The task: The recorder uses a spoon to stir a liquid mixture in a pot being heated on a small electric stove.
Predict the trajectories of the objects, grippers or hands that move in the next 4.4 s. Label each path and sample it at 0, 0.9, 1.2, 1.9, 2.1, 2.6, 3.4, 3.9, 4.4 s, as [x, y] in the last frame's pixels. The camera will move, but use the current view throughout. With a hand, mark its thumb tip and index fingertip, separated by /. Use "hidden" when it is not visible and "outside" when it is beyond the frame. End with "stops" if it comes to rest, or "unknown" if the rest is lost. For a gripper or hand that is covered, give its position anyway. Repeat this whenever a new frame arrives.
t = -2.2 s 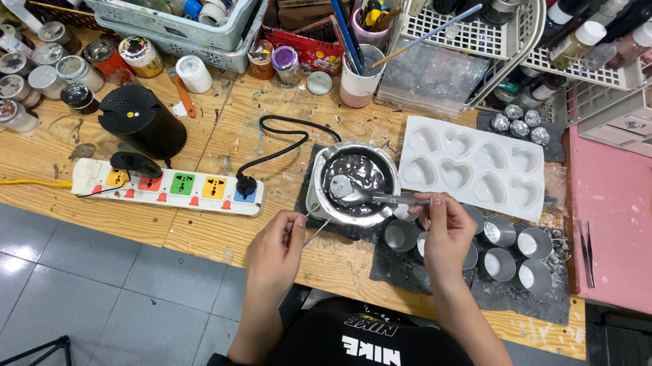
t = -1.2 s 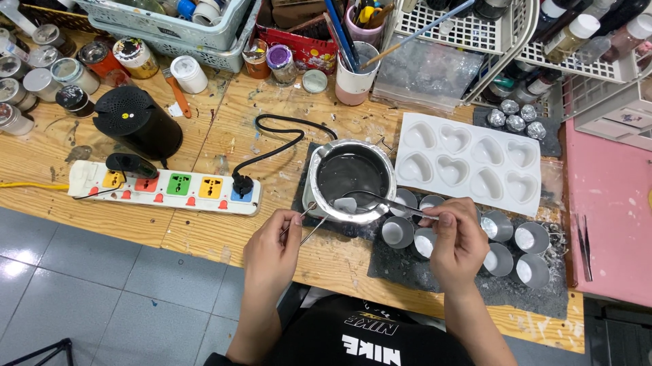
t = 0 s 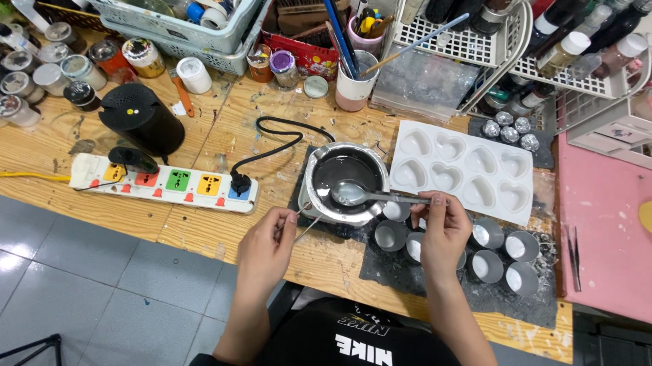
metal spoon: [383, 197] [393, 207] [397, 204] [620, 278] [619, 278] [530, 224] [378, 199] [381, 205] [371, 216]
left hand: [295, 217]/[292, 217] [300, 220]/[297, 222] [297, 219]/[297, 217] [289, 203]/[291, 211] [289, 203]/[291, 210] [301, 215]/[302, 214] [313, 226]/[310, 229] stops
right hand: [439, 196]/[422, 196] [442, 215]/[423, 213] [454, 203]/[436, 201] outside/[646, 317] [643, 318]/[628, 308] [596, 273]/[576, 259] [420, 194]/[403, 194] [427, 207]/[411, 206] [404, 248]/[392, 245]

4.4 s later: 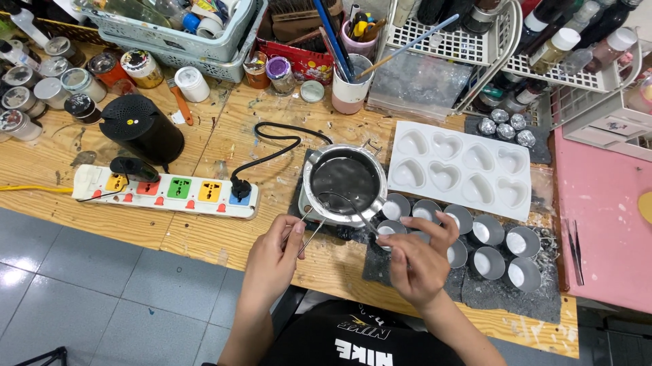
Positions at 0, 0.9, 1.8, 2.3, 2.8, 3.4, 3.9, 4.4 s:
metal spoon: [360, 213] [370, 204] [614, 261] [554, 223] [379, 186] [369, 194] [379, 193] [365, 196]
left hand: [303, 225]/[303, 230] [307, 226]/[306, 231] [302, 225]/[305, 229] [309, 227]/[310, 228] [318, 240]/[315, 234] stops
right hand: [393, 244]/[382, 241] [420, 205]/[404, 205] outside/[641, 296] [623, 272]/[595, 263] [393, 198]/[388, 192] [413, 188]/[396, 189] [393, 204]/[390, 198] [410, 192]/[394, 194]

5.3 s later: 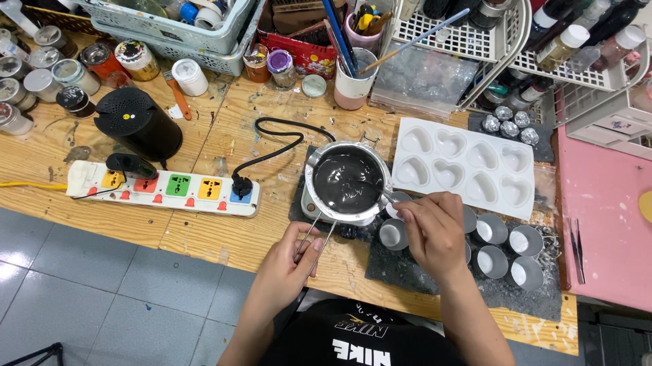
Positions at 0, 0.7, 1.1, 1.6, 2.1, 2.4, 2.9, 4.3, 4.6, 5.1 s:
metal spoon: [385, 196] [377, 197] [388, 179] [373, 196] [373, 195] [370, 191] [363, 187] [374, 189] [395, 177] [371, 198]
right hand: [400, 209]/[397, 205] [426, 195]/[409, 195] [420, 197]/[412, 193] [408, 196]/[393, 194] [421, 196]/[404, 195] [413, 199]/[397, 195] [394, 200]/[384, 195] [429, 191]/[411, 188] [440, 196]/[427, 191] [408, 198]/[392, 198]

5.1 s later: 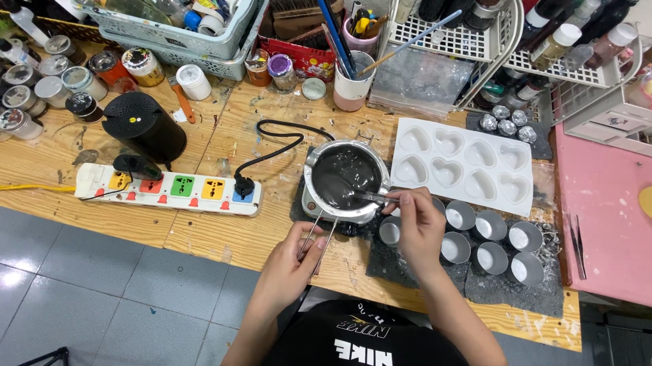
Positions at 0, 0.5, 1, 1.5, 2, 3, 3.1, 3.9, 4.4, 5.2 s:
metal spoon: [369, 196] [373, 193] [381, 194] [373, 197] [369, 201] [362, 209] [362, 210] [386, 202] [580, 255] [501, 201]
left hand: [324, 241]/[321, 234] [321, 240]/[320, 235] [301, 229]/[307, 229] [288, 221]/[293, 224] [286, 221]/[291, 223] [287, 226]/[292, 228] [287, 225]/[293, 228] [289, 225]/[294, 228] [284, 223]/[295, 224] [325, 257]/[334, 245]
right hand: [404, 196]/[389, 196] [421, 191]/[405, 192] [401, 196]/[392, 193] [422, 191]/[405, 196] [410, 214]/[397, 211] [398, 241]/[390, 237] [395, 240]/[388, 238] [441, 202]/[424, 202] outside/[621, 285] [573, 237]/[550, 229]

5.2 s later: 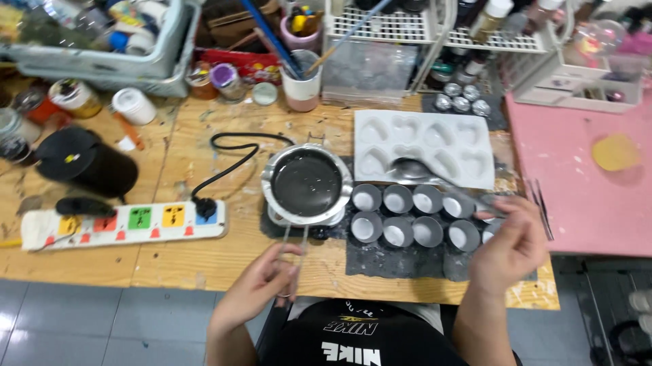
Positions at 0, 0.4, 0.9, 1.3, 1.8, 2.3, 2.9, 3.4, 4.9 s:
metal spoon: [451, 185] [331, 187] [328, 195] [331, 169] [320, 183] [323, 170] [327, 195] [327, 167] [333, 202]
left hand: [294, 270]/[302, 255] [311, 277]/[319, 265] [308, 275]/[316, 266] [286, 263]/[302, 261] [264, 256]/[283, 253] [250, 251]/[267, 246] [246, 249]/[264, 244] [242, 247]/[259, 242] [240, 248]/[258, 243]
right hand: [519, 210]/[499, 205] [349, 195]/[344, 194] [369, 181]/[356, 186] [364, 176]/[357, 175] [351, 172]/[340, 173] [344, 181]/[340, 175] [371, 177]/[355, 184] [350, 183]/[347, 178] [370, 186]/[357, 192]

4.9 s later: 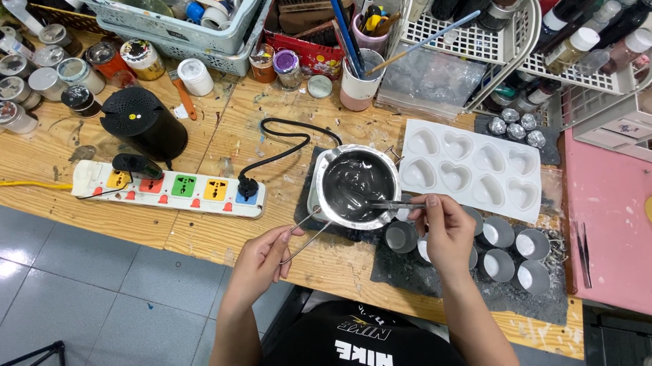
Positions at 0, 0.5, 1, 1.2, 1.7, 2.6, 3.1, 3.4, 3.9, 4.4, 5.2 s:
metal spoon: [387, 205] [397, 196] [392, 190] [379, 189] [402, 177] [393, 205] [383, 213] [378, 222] [377, 231] [383, 217] [407, 210]
right hand: [431, 197]/[414, 200] [453, 196]/[435, 197] [417, 190]/[405, 185] [425, 184]/[409, 183] [433, 196]/[425, 192] [449, 194]/[428, 198] [433, 226]/[417, 220] [420, 253]/[409, 250] [409, 269]/[402, 263] [433, 234]/[418, 228] [462, 218]/[445, 216]

